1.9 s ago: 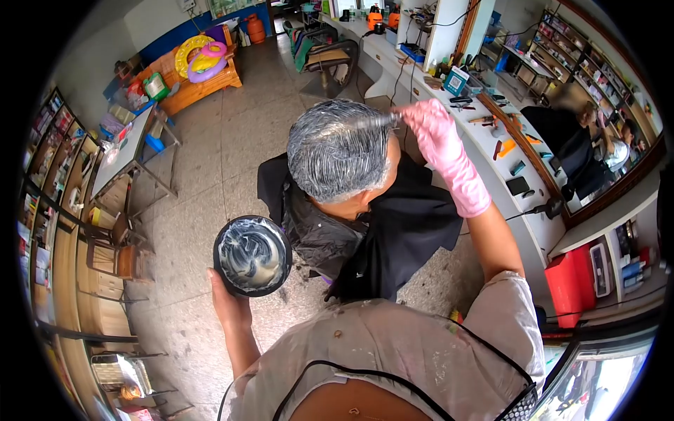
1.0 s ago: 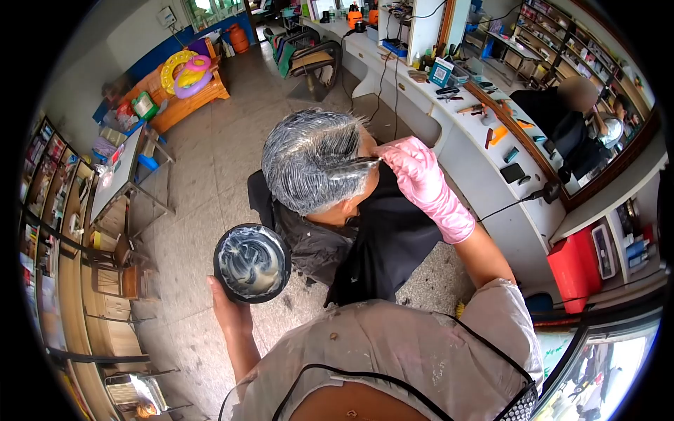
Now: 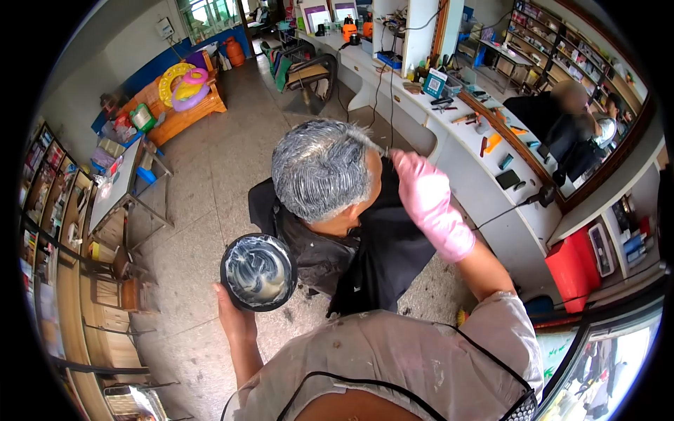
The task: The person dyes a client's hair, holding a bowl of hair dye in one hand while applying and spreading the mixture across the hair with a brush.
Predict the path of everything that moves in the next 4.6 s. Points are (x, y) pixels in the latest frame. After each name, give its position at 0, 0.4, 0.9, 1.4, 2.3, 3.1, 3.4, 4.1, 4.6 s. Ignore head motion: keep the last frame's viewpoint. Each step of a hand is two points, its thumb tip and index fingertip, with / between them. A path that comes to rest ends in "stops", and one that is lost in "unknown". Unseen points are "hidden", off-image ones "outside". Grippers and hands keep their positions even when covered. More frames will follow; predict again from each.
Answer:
black hair dye brush: (377, 147) (359, 163) (324, 148) (395, 106) (359, 141) (367, 139) (334, 122) (325, 153) (325, 155)
right hand: (403, 169)/(396, 156) (387, 184)/(377, 170) (360, 165)/(342, 143) (410, 120)/(407, 109) (377, 140)/(368, 134) (390, 134)/(381, 128) (353, 119)/(346, 109) (346, 151)/(336, 143) (355, 145)/(339, 141)

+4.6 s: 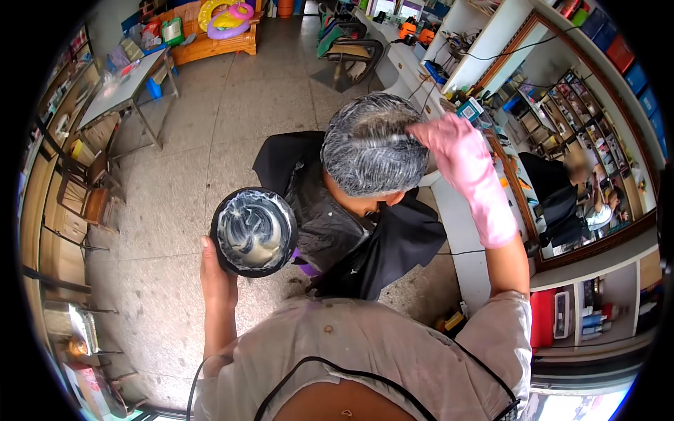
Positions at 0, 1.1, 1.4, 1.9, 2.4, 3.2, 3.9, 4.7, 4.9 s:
black hair dye bowl: (254, 232) (235, 241) (242, 244) (270, 217) (225, 176) (223, 174) (219, 175) stops
black hair dye brush: (396, 137) (367, 124) (377, 117) (370, 143) (341, 145) (332, 188) (305, 187) (330, 188) (332, 191)
left hand: (201, 237)/(223, 225) (184, 245)/(210, 233) (190, 248)/(217, 236) (217, 204)/(247, 202) (188, 156)/(215, 158) (192, 146)/(218, 153) unknown
right hand: (429, 142)/(417, 131) (396, 139)/(380, 118) (405, 139)/(390, 115) (395, 169)/(380, 144) (356, 175)/(348, 146) (345, 216)/(339, 183) (310, 200)/(300, 204) (329, 206)/(317, 207) (339, 203)/(324, 207)

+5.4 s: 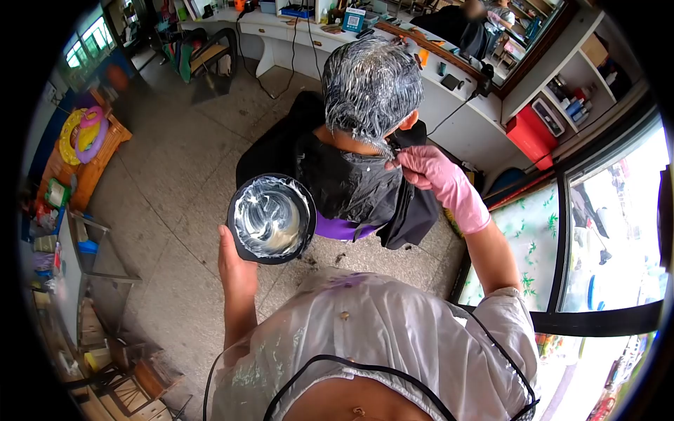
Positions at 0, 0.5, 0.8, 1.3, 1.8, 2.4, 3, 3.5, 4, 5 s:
black hair dye bowl: (272, 219) (315, 217) (313, 230) (300, 214) (296, 212) (305, 219) (306, 218) (307, 218) (311, 215) (304, 219)
black hair dye brush: (383, 148) (381, 162) (386, 134) (406, 130) (393, 139) (384, 145) (384, 147) (400, 132) (413, 125) (359, 137)
left hand: (218, 228)/(241, 212) (262, 222)/(283, 207) (259, 239)/(280, 223) (247, 217)/(270, 204) (244, 214)/(267, 202) (253, 223)/(273, 210) unknown
right hand: (403, 156)/(394, 167) (391, 171)/(391, 157) (403, 145)/(404, 140) (414, 145)/(412, 146) (408, 161)/(407, 145) (401, 162)/(396, 144) (402, 164)/(397, 145) (412, 156)/(411, 134) (430, 135)/(428, 139) (383, 155)/(375, 137)

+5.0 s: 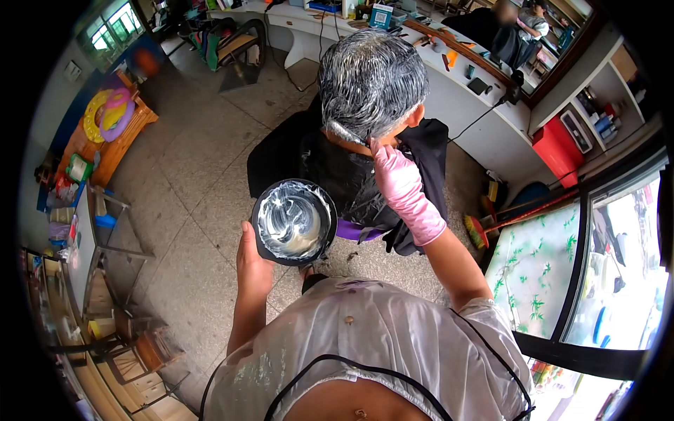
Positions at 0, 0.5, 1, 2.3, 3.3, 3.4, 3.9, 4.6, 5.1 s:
black hair dye bowl: (294, 222) (295, 222) (296, 220) (299, 224) (306, 228) stops
black hair dye brush: (360, 141) (356, 153) (367, 135) (380, 151) (380, 149) (395, 141) (402, 127) (393, 136) (384, 135)
right hand: (385, 161)/(377, 142) (383, 163)/(375, 146) (389, 150)/(384, 136) (389, 167)/(390, 161) (390, 169)/(391, 170) (397, 163)/(394, 163) (398, 155)/(398, 152) (390, 157)/(381, 155) (379, 162)/(373, 161)

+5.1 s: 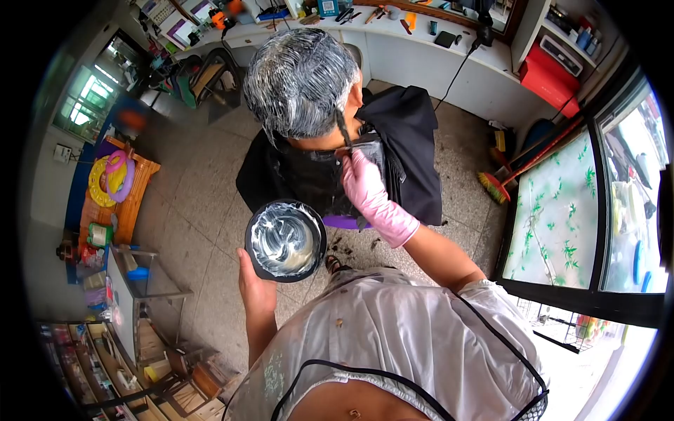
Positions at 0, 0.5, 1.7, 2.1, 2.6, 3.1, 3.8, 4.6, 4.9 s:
black hair dye brush: (343, 129) (332, 151) (351, 123) (347, 129) (352, 118) (343, 131) (288, 222) (326, 148) (335, 127)
right hand: (347, 158)/(342, 159) (342, 172)/(343, 168) (371, 132)/(366, 123) (365, 134)/(364, 126) (373, 124)/(369, 119) (363, 142)/(358, 134) (318, 223)/(299, 214) (362, 158)/(338, 138) (363, 137)/(348, 123)

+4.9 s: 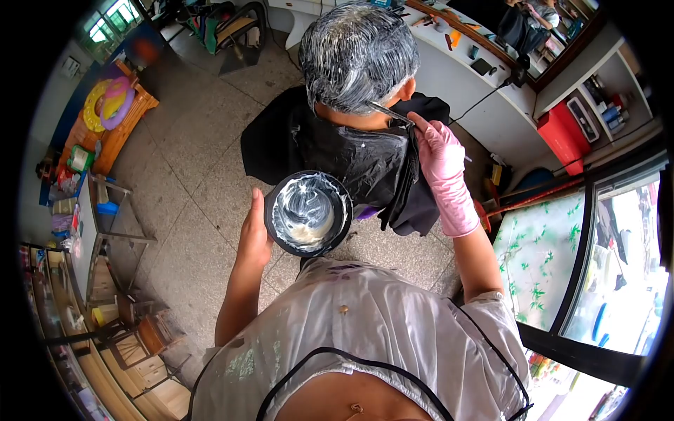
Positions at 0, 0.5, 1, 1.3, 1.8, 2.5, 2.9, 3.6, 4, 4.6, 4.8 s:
black hair dye bowl: (307, 214) (309, 217) (310, 219) (311, 220) (311, 225) (288, 207) (271, 196) (257, 189) (239, 187) (247, 185) (250, 187)
black hair dye brush: (397, 116) (390, 124) (389, 121) (388, 125) (401, 117) (396, 115) (403, 133) (406, 134) (352, 111) (383, 138) (386, 127)
right hand: (418, 134)/(412, 116) (412, 139)/(403, 122) (417, 133)/(409, 117) (417, 137)/(406, 121) (417, 148)/(413, 119) (395, 151)/(399, 123) (403, 153)/(409, 139) (396, 145)/(394, 140) (353, 128)/(356, 117) (362, 146)/(363, 138) (364, 131)/(364, 126)

